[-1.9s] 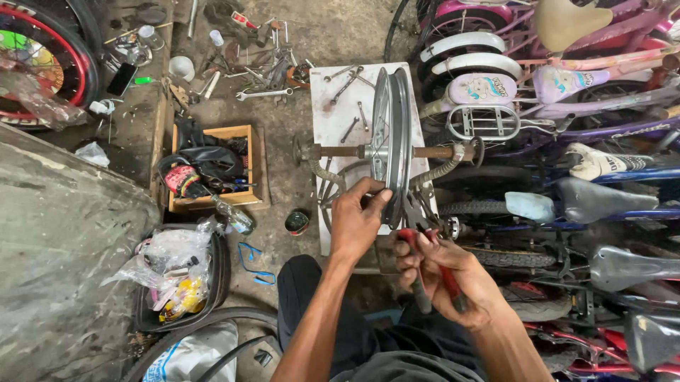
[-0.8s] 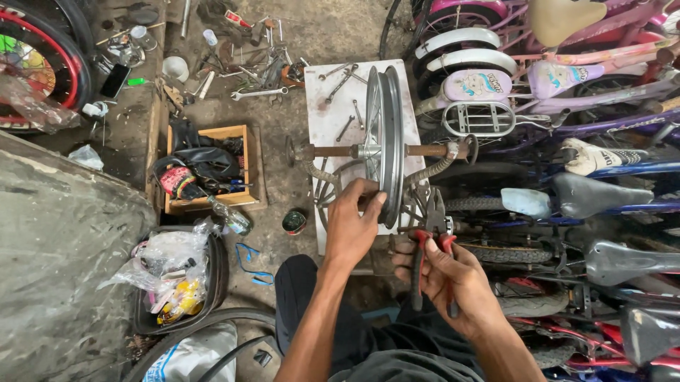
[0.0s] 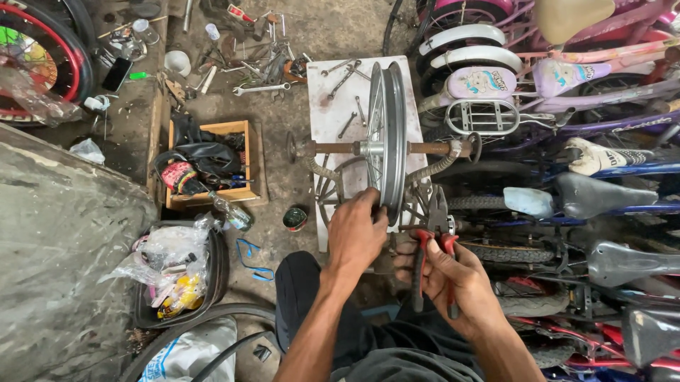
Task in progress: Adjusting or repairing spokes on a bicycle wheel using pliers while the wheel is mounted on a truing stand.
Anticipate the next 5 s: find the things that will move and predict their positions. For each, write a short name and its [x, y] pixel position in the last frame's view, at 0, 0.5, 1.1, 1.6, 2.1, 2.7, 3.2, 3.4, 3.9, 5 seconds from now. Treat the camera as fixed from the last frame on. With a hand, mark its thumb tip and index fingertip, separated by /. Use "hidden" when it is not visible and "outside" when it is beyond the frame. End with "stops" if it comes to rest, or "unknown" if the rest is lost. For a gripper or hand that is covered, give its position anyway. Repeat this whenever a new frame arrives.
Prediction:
left hand: [383, 211]/[377, 202] [379, 213]/[377, 195] [381, 208]/[379, 199] [384, 191]/[377, 174] [357, 189]/[362, 177] [365, 216]/[374, 212] [387, 186]/[377, 181] [384, 214]/[379, 205] [390, 188]/[379, 180] [385, 211]/[380, 200]

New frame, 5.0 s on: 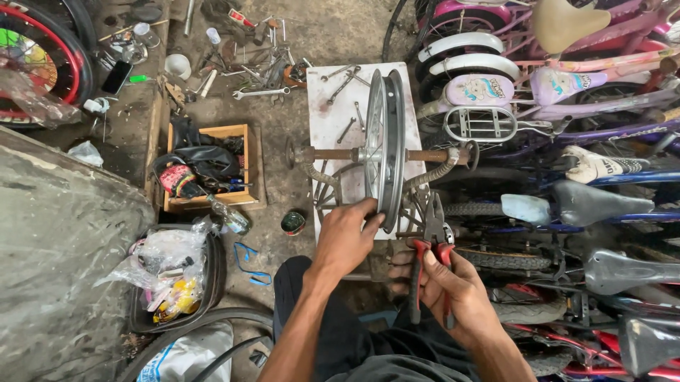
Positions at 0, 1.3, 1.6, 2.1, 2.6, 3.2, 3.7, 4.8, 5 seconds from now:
red-handled pliers: [433, 247] [432, 248] [433, 246] [434, 246] [433, 246] [433, 246] [435, 223] [425, 197] [426, 196]
left hand: [382, 217]/[378, 206] [379, 220]/[376, 210] [383, 221]/[375, 202] [380, 208]/[377, 194] [379, 221]/[375, 210] [384, 215]/[375, 191] [385, 212]/[376, 187] [374, 213]/[369, 180] [385, 224]/[383, 206]
right hand: [431, 254]/[410, 249] [430, 255]/[409, 248] [431, 253]/[410, 248] [432, 254]/[411, 247] [430, 253]/[409, 248] [430, 250]/[410, 247] [425, 234]/[416, 222] [405, 206]/[409, 202] [405, 205]/[410, 202]

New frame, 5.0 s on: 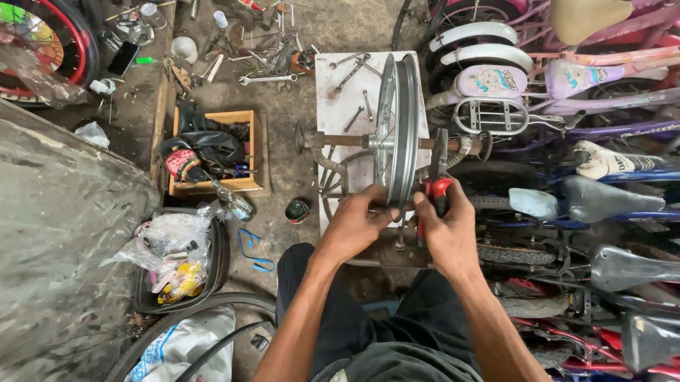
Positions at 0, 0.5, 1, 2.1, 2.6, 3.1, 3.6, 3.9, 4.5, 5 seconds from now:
red-handled pliers: [438, 187] [442, 185] [444, 184] [458, 159] [464, 148] [458, 144] [463, 134] [468, 126] [473, 121] [472, 129]
left hand: [395, 213]/[393, 195] [389, 164]/[388, 147] [394, 192]/[389, 186] [394, 188]/[393, 171] [395, 187]/[392, 175] [395, 188]/[391, 172] [394, 188]/[392, 175] [397, 189]/[393, 174] [397, 188]/[394, 176] [395, 188]/[393, 181]
right hand: [417, 195]/[421, 191] [422, 192]/[426, 187] [423, 191]/[427, 186] [447, 180]/[459, 150] [454, 168]/[469, 152] [455, 169]/[471, 159] [478, 153]/[484, 149] [485, 137]/[492, 136] [469, 136]/[513, 139] [481, 144]/[497, 149]

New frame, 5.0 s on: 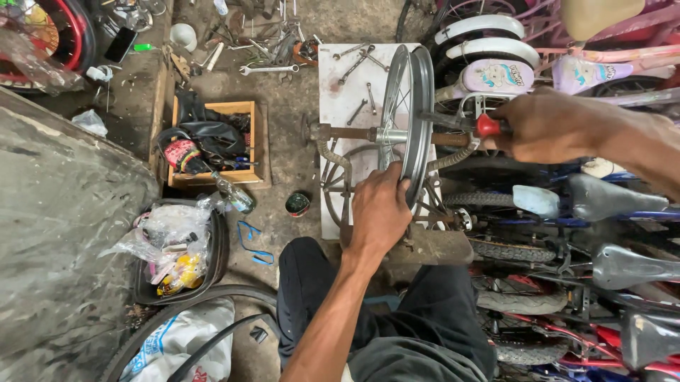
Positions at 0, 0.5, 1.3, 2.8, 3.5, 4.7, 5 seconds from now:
red-handled pliers: [486, 125] [480, 143] [484, 126] [484, 210] [489, 214] stops
left hand: [405, 184]/[403, 177] [404, 184]/[403, 172] [405, 183]/[404, 171] [408, 188]/[404, 174] [410, 185]/[407, 175] [374, 169]/[385, 162] [391, 191]/[396, 182]
right hand: [495, 140]/[510, 146] [503, 152]/[507, 154] [500, 137]/[517, 146] [465, 221]/[462, 208] [470, 220]/[465, 215] stops

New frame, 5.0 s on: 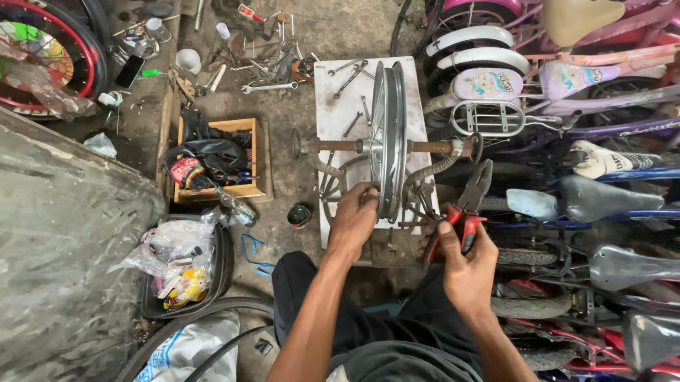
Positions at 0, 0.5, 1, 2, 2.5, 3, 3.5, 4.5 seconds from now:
left hand: [375, 196]/[381, 187] [364, 193]/[369, 175] [388, 193]/[384, 176] [388, 216]/[386, 204] [390, 196]/[385, 185] [383, 217]/[382, 205] [391, 193]/[382, 185] [376, 180]/[378, 186]

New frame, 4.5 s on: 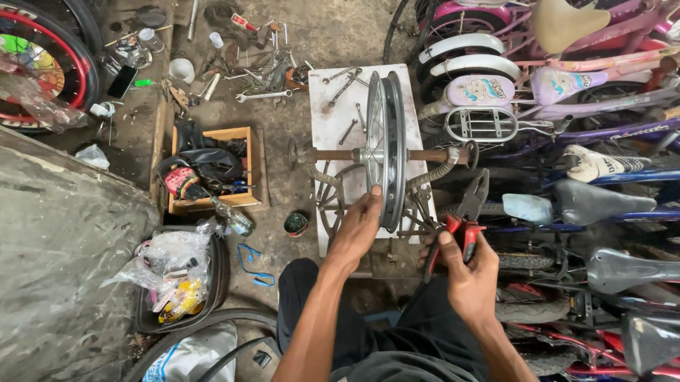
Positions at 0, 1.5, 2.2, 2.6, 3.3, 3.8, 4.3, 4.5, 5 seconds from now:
left hand: [376, 190]/[378, 194] [380, 205]/[384, 205] [379, 207]/[378, 199] [378, 192]/[385, 191] [383, 198]/[376, 199] [364, 184]/[367, 184] [376, 184]/[380, 194] [359, 176]/[366, 174] [378, 194]/[378, 194]

